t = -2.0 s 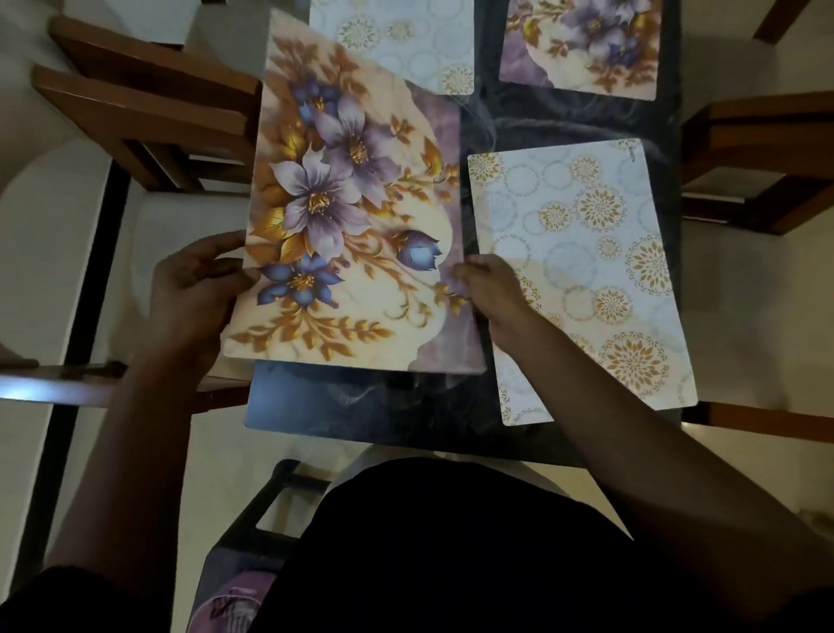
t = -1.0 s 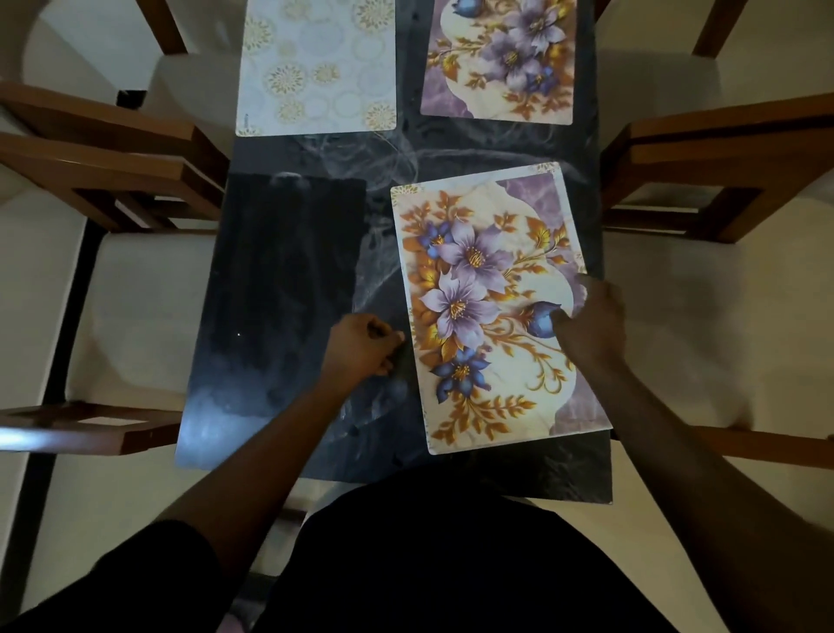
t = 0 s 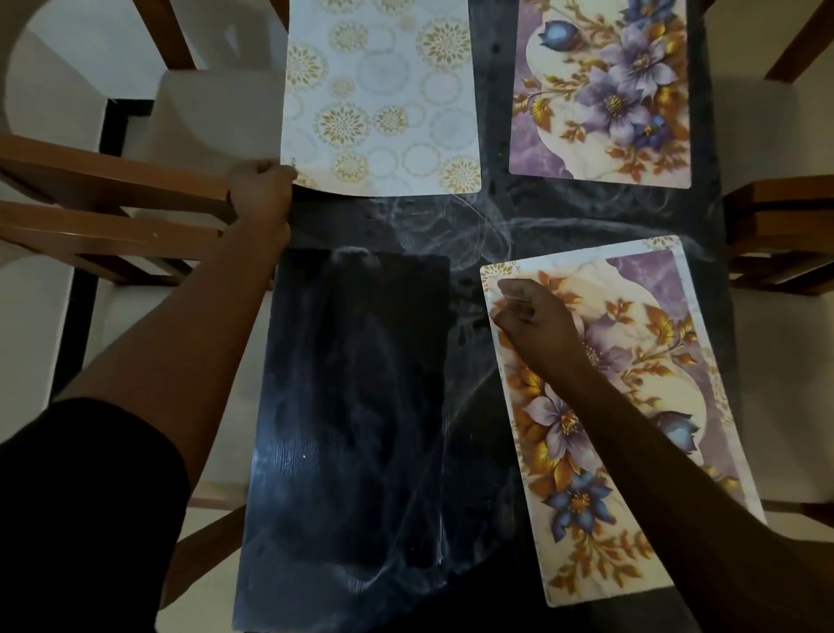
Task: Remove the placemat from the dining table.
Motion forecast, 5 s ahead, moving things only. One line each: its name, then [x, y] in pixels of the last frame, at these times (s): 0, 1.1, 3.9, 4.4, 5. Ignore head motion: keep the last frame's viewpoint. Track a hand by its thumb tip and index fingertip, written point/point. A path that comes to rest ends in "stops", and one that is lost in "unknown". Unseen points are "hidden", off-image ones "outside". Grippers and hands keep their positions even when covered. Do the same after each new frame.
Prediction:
white placemat with gold circles: [380, 85] [618, 405] [616, 419] [616, 419] hidden
purple floral placemat: [602, 85] [602, 85] [634, 80] [607, 294] [590, 392]
left hand: [296, 173]/[296, 173] [526, 549]/[526, 559] [570, 146]/[560, 123] [568, 451]/[555, 417] [547, 565]/[549, 567]
right hand: [496, 311]/[500, 287] [711, 447]/[703, 416] [620, 384]/[641, 336] [778, 380]/[747, 380] [737, 500]/[748, 497]

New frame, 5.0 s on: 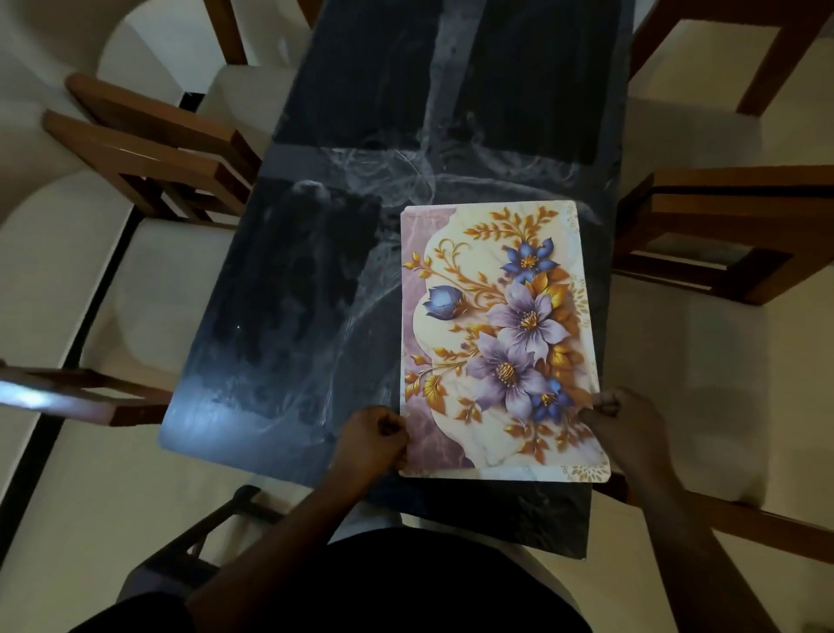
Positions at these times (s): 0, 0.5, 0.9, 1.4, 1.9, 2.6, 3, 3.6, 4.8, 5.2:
pink plastic basket: hidden outside outside outside outside outside [149, 502] [257, 343] stops
left hand: [406, 437]/[406, 436] [358, 437]/[360, 442] [272, 476]/[280, 479] outside outside outside [29, 610]/[20, 599] [167, 399]/[172, 376] [436, 431]/[430, 418] [416, 433]/[408, 394]
right hand: [581, 414]/[589, 411] [501, 398]/[504, 379] [325, 442]/[323, 425] outside outside outside [201, 496]/[182, 491] [316, 324]/[312, 311] [591, 414]/[597, 400] [579, 425]/[578, 404]

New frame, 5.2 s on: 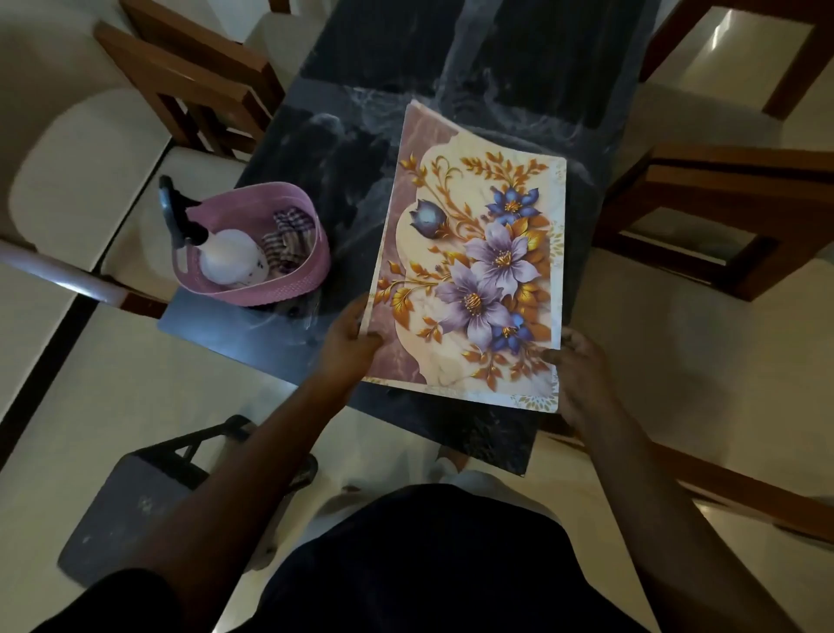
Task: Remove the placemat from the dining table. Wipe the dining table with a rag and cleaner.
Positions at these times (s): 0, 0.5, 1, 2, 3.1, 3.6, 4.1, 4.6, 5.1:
purple floral placemat: [469, 268] [263, 252] [74, 498] [168, 518] [166, 515] [166, 515] [166, 515] [166, 515] hidden
white spray bottle with black trigger: [224, 252] [224, 252] [224, 252] [224, 252] [224, 252] [224, 252] [224, 252] [210, 235] [248, 131]
checkered rag: [288, 239] [288, 239] [288, 239] [288, 239] [288, 239] [288, 239] [275, 232] [267, 220] [410, 171]
left hand: [383, 331]/[383, 299] [147, 456]/[135, 419] outside outside [81, 505]/[90, 482] [147, 373]/[145, 344] [216, 254]/[180, 197] [200, 195]/[193, 162] [237, 39]/[253, 58]
right hand: [535, 353]/[538, 337] [345, 384]/[362, 350] [153, 558]/[124, 540] [189, 524]/[194, 507] [134, 498]/[143, 475] [257, 368]/[269, 348] [257, 247]/[258, 240] [259, 219]/[257, 209] [399, 146]/[387, 138]

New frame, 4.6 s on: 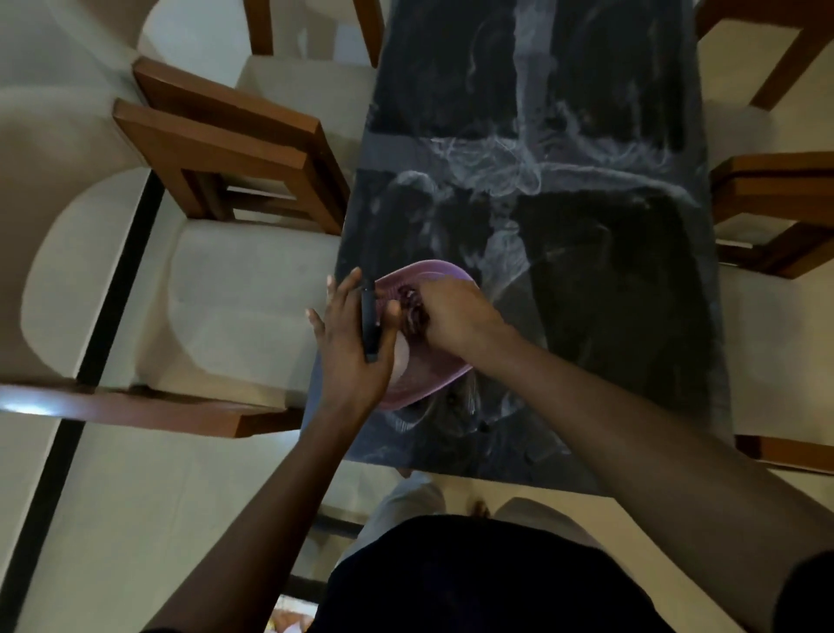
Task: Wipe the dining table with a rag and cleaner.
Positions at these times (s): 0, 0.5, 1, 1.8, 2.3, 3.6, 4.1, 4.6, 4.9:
white spray bottle with black trigger: [384, 346] [483, 235] [571, 145] [573, 107] [567, 107] [564, 88] [571, 85] [568, 85] [473, 86]
checkered rag: [414, 308] [623, 237] [699, 198] [726, 104] [608, 39] outside [623, 30] [664, 79] [666, 88]
left hand: [390, 308]/[368, 272] [507, 146]/[494, 159] [633, 64]/[616, 90] [636, 46]/[615, 65] [625, 46]/[615, 61] [622, 13]/[610, 27] [625, 12]/[612, 30] [619, 8]/[615, 18] [523, 10]/[516, 22]
right hand: [430, 315]/[419, 303] [644, 226]/[612, 216] [704, 182]/[695, 175] [718, 109]/[720, 101] [593, 62]/[591, 33] outside [612, 52]/[604, 26] [645, 90]/[652, 66] [642, 97]/[653, 78]

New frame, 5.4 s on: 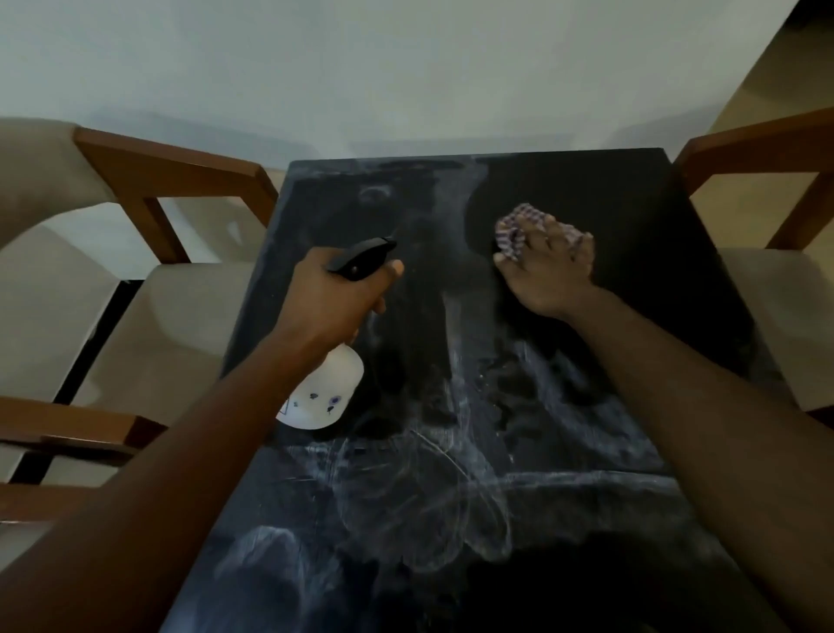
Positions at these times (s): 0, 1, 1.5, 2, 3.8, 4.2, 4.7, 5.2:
white spray bottle with black trigger: [323, 375] [320, 365] [319, 364] [253, 349] [258, 350] [262, 361] [468, 495] [488, 504]
checkered rag: [537, 235] [425, 183] [495, 157] [546, 189] [304, 249] [447, 238] [658, 287] [772, 435]
left hand: [391, 260]/[382, 282] [367, 247]/[362, 259] [364, 250]/[362, 265] [277, 228]/[274, 237] [288, 233]/[271, 249] [298, 241]/[294, 256] [570, 383]/[543, 410] [606, 411]/[575, 430]
right hand: [500, 256]/[514, 228] [398, 205]/[403, 194] [468, 164]/[468, 153] [518, 205]/[522, 177] [274, 305]/[264, 277] [432, 263]/[423, 228] [644, 318]/[630, 274] [774, 495]/[741, 416]

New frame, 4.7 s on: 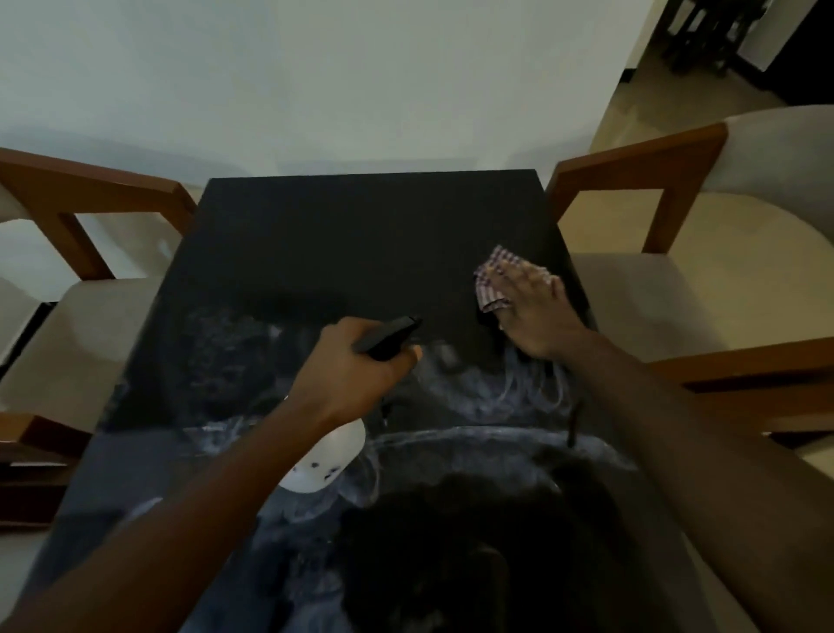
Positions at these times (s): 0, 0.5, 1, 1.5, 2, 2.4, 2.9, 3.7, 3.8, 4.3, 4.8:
white spray bottle with black trigger: [326, 444] [340, 447] [331, 441] [331, 442] [176, 498] [130, 532] [122, 536] [35, 614] outside outside outside
checkered rag: [511, 278] [578, 384] [460, 285] [548, 324] [479, 411] [369, 346] [457, 344] [309, 490] [342, 452] [147, 470] [257, 312]
left hand: [412, 349]/[392, 372] [439, 368]/[416, 385] [418, 347]/[396, 367] [421, 344]/[404, 363] [275, 380]/[266, 400] [235, 400]/[210, 438] [219, 401]/[209, 430] [133, 439]/[122, 483] [101, 473]/[84, 521] [12, 519]/outside outside
right hand: [500, 303]/[492, 268] [578, 429]/[559, 372] [445, 317]/[434, 282] [526, 352]/[525, 309] [479, 462]/[451, 407] [349, 384]/[344, 338] [453, 382]/[440, 334] [321, 549]/[277, 491] [353, 505]/[316, 448] [124, 541]/[111, 484] [233, 340]/[239, 303]

